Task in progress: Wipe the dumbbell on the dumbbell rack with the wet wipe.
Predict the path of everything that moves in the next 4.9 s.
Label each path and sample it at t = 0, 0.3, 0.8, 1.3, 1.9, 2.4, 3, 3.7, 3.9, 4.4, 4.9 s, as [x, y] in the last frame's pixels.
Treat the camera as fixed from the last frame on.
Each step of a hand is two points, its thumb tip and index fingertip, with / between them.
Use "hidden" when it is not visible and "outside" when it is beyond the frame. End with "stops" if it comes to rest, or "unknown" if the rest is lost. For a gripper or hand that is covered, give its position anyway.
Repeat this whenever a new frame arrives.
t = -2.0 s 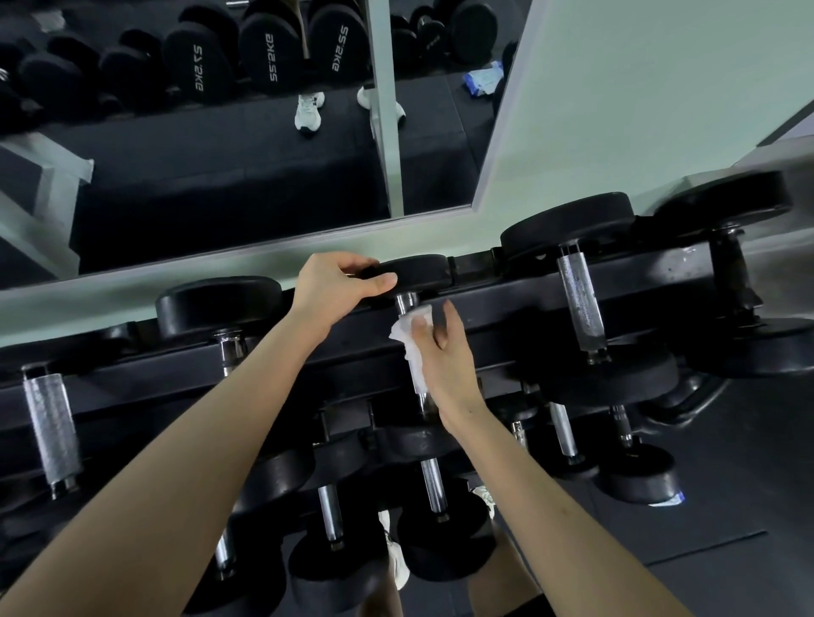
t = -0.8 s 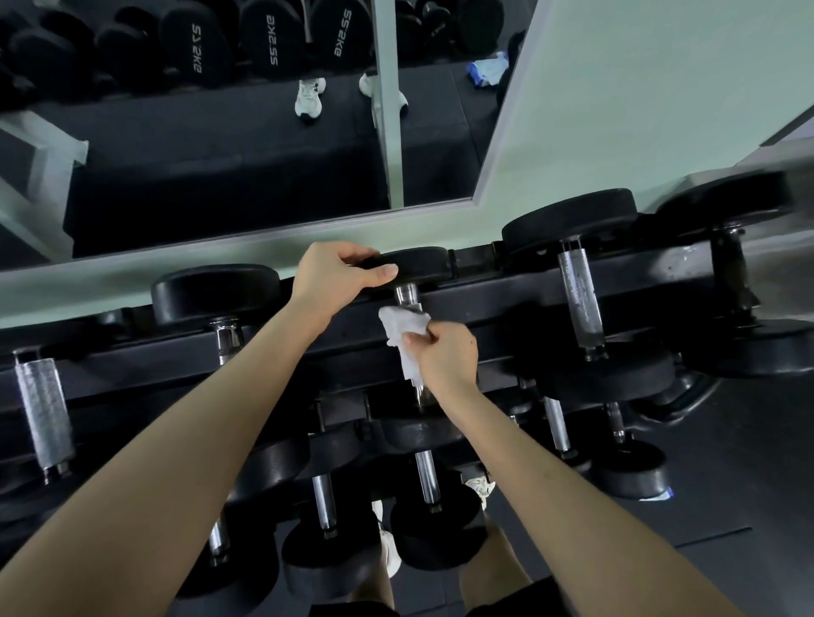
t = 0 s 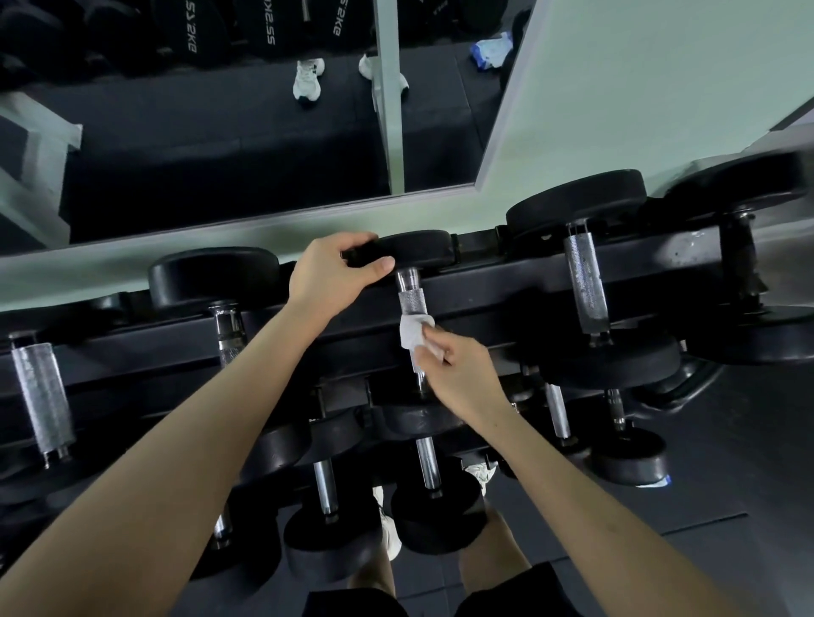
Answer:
white wet wipe: [416, 335] [415, 334] [429, 368] [425, 324] [416, 296] [422, 338] [415, 310] [416, 364] [389, 413] [265, 440] [239, 366]
left hand: [395, 257]/[377, 233] [395, 259]/[378, 233] [392, 257]/[378, 231] [392, 257]/[378, 231] [390, 258]/[376, 232] [413, 249]/[394, 237] [386, 258]/[377, 235] [399, 314]/[399, 309] [386, 393]/[385, 388] [240, 438]/[235, 444] [209, 365]/[218, 359]
right hand: [421, 346]/[415, 348] [405, 333]/[425, 317] [429, 375]/[441, 371] [422, 320]/[421, 318] [418, 303]/[418, 307] [411, 337]/[409, 313] [409, 314]/[400, 306] [405, 366]/[416, 340] [368, 413]/[377, 388] [275, 424]/[282, 402] [260, 348]/[271, 350]

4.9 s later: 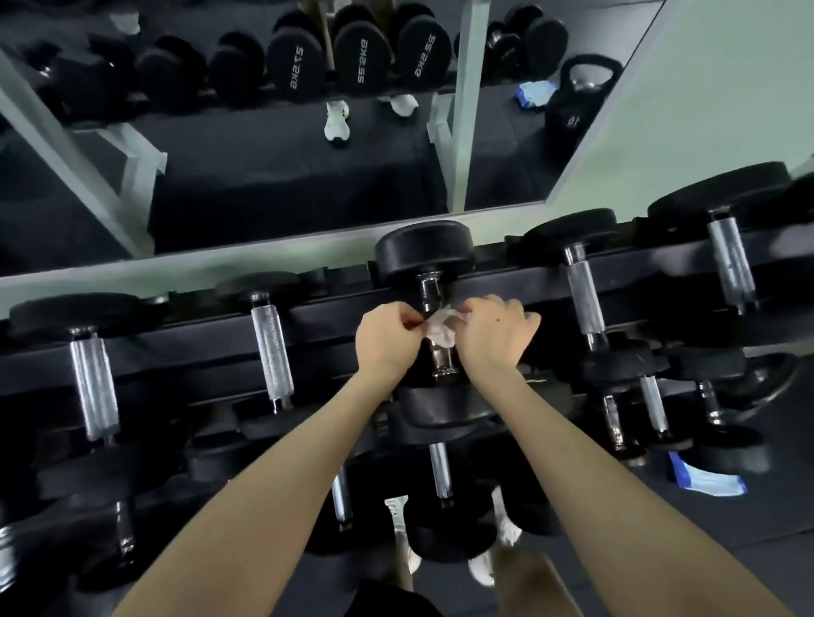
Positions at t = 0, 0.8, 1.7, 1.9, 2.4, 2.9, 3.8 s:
white wet wipe: [441, 327] [433, 314] [434, 321] [437, 331] [440, 345] [439, 344] [438, 318]
left hand: [421, 323]/[423, 320] [440, 236]/[411, 225] [441, 232]/[410, 228] [442, 231]/[410, 227] [438, 233]/[410, 228] [422, 247]/[407, 221] [426, 268]/[408, 217]
right hand: [462, 311]/[462, 315] [444, 322]/[424, 314] [441, 335]/[451, 352] [436, 342]/[455, 355] [436, 357]/[445, 360] [435, 358]/[461, 367] [424, 321]/[417, 315]

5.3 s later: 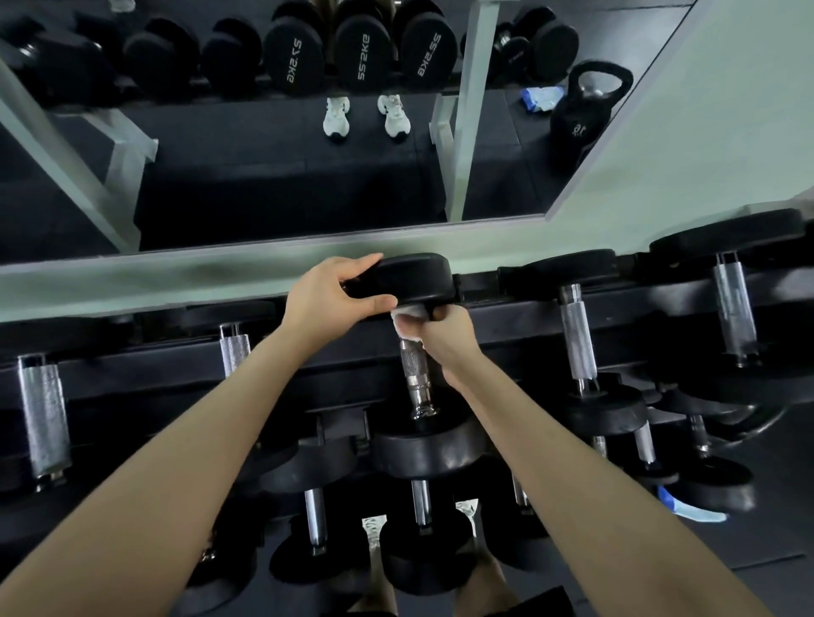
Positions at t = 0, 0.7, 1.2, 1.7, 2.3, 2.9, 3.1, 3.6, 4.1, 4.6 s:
white wet wipe: [408, 319] [412, 346] [408, 322] [418, 382] [435, 402] [359, 556] [274, 512] [235, 403] [234, 383] [253, 425]
left hand: [395, 296]/[380, 248] [393, 298]/[377, 249] [393, 296]/[377, 247] [395, 294]/[378, 247] [401, 323]/[393, 313] [336, 539]/[336, 537] [249, 511]/[245, 516] [156, 372]/[161, 366] [215, 312]/[222, 293] [216, 314]/[220, 296]
right hand: [396, 321]/[402, 318] [403, 365]/[406, 349] [397, 324]/[400, 324] [408, 407]/[420, 392] [421, 423]/[424, 418] [361, 571]/[366, 539] [279, 513]/[291, 484] [246, 402]/[255, 402] [242, 369]/[250, 373] [257, 425]/[258, 423]

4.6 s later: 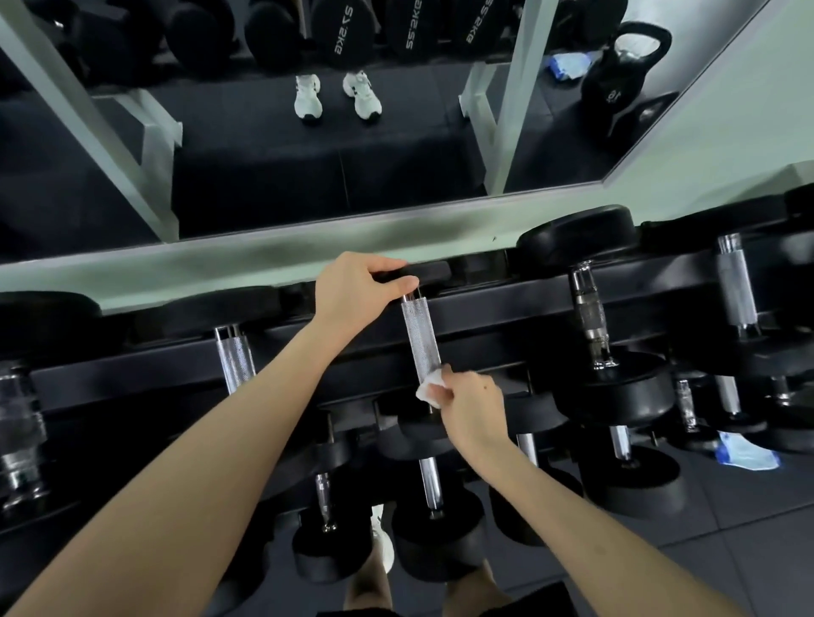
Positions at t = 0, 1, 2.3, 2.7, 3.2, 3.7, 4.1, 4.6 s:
white wet wipe: [431, 387] [424, 335] [426, 371] [426, 358] [468, 310] [437, 333] [424, 300] [424, 313]
left hand: [417, 274]/[407, 258] [406, 287]/[408, 257] [414, 271]/[419, 248] stops
right hand: [441, 386]/[432, 386] [415, 335]/[407, 329] [431, 380]/[428, 392] [428, 359]/[442, 363] [462, 304]/[474, 298] [434, 332]/[440, 308] [421, 295]/[422, 286] [419, 305]/[421, 296]

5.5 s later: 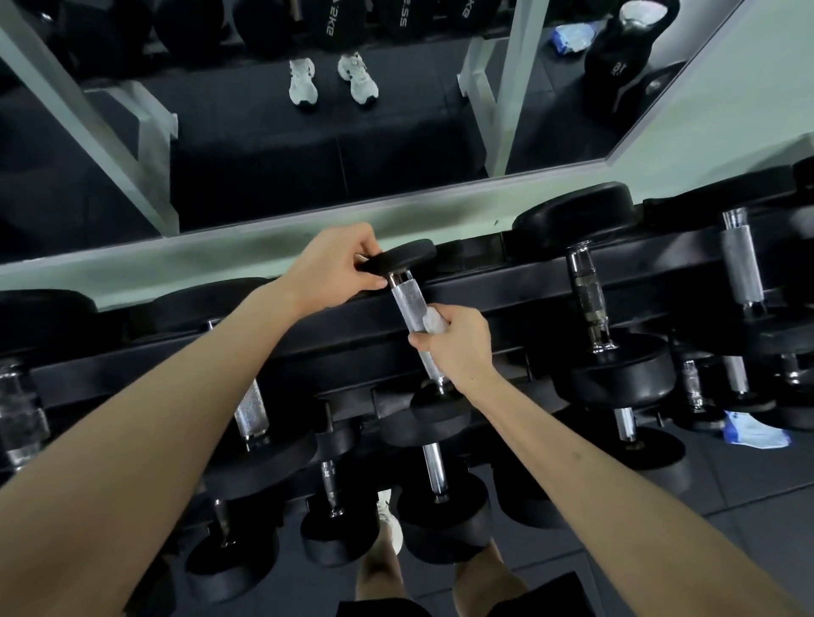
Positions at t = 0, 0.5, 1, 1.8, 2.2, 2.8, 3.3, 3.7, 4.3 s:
white wet wipe: [434, 322] [411, 307] [410, 296] [450, 348] [326, 374] [239, 356] [236, 363] [252, 409] [255, 412]
left hand: [382, 286]/[377, 265] [399, 282]/[403, 247] [398, 282]/[406, 245] [413, 273]/[418, 238] [187, 279]/[196, 266] [188, 310]/[200, 275] [185, 314]/[194, 278] stops
right hand: [411, 336]/[420, 332] [398, 312]/[403, 312] [404, 295]/[402, 308] [440, 352]/[431, 345] [321, 374]/[328, 364] [233, 354]/[248, 339] [222, 356]/[240, 358] [239, 405]/[265, 424] [244, 402]/[264, 423]

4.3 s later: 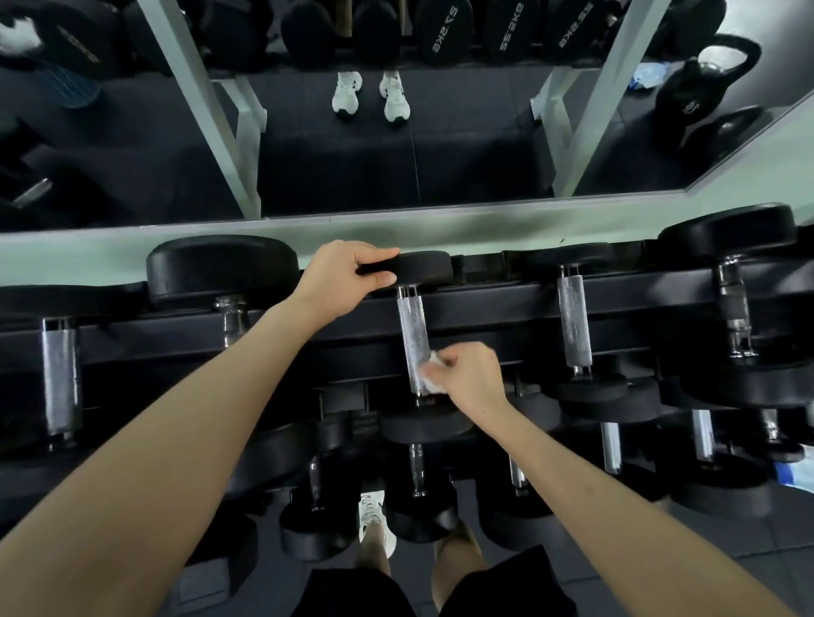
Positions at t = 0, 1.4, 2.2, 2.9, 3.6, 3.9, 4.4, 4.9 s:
white wet wipe: [432, 373] [420, 354] [412, 347] [411, 337] [411, 326] [418, 382] [417, 382] [413, 335]
left hand: [394, 278]/[397, 249] [382, 271]/[386, 246] [407, 343]/[415, 339] [407, 327]/[403, 328] [412, 314]/[412, 316] [427, 377]/[411, 390] [428, 379]/[419, 369] [416, 318]/[405, 307]
right hand: [419, 363]/[444, 383] [405, 371]/[420, 372] [412, 337]/[412, 338] [418, 321]/[420, 326] [411, 314]/[430, 336] [416, 379]/[429, 387] [413, 381]/[423, 379] [414, 311]/[412, 304]

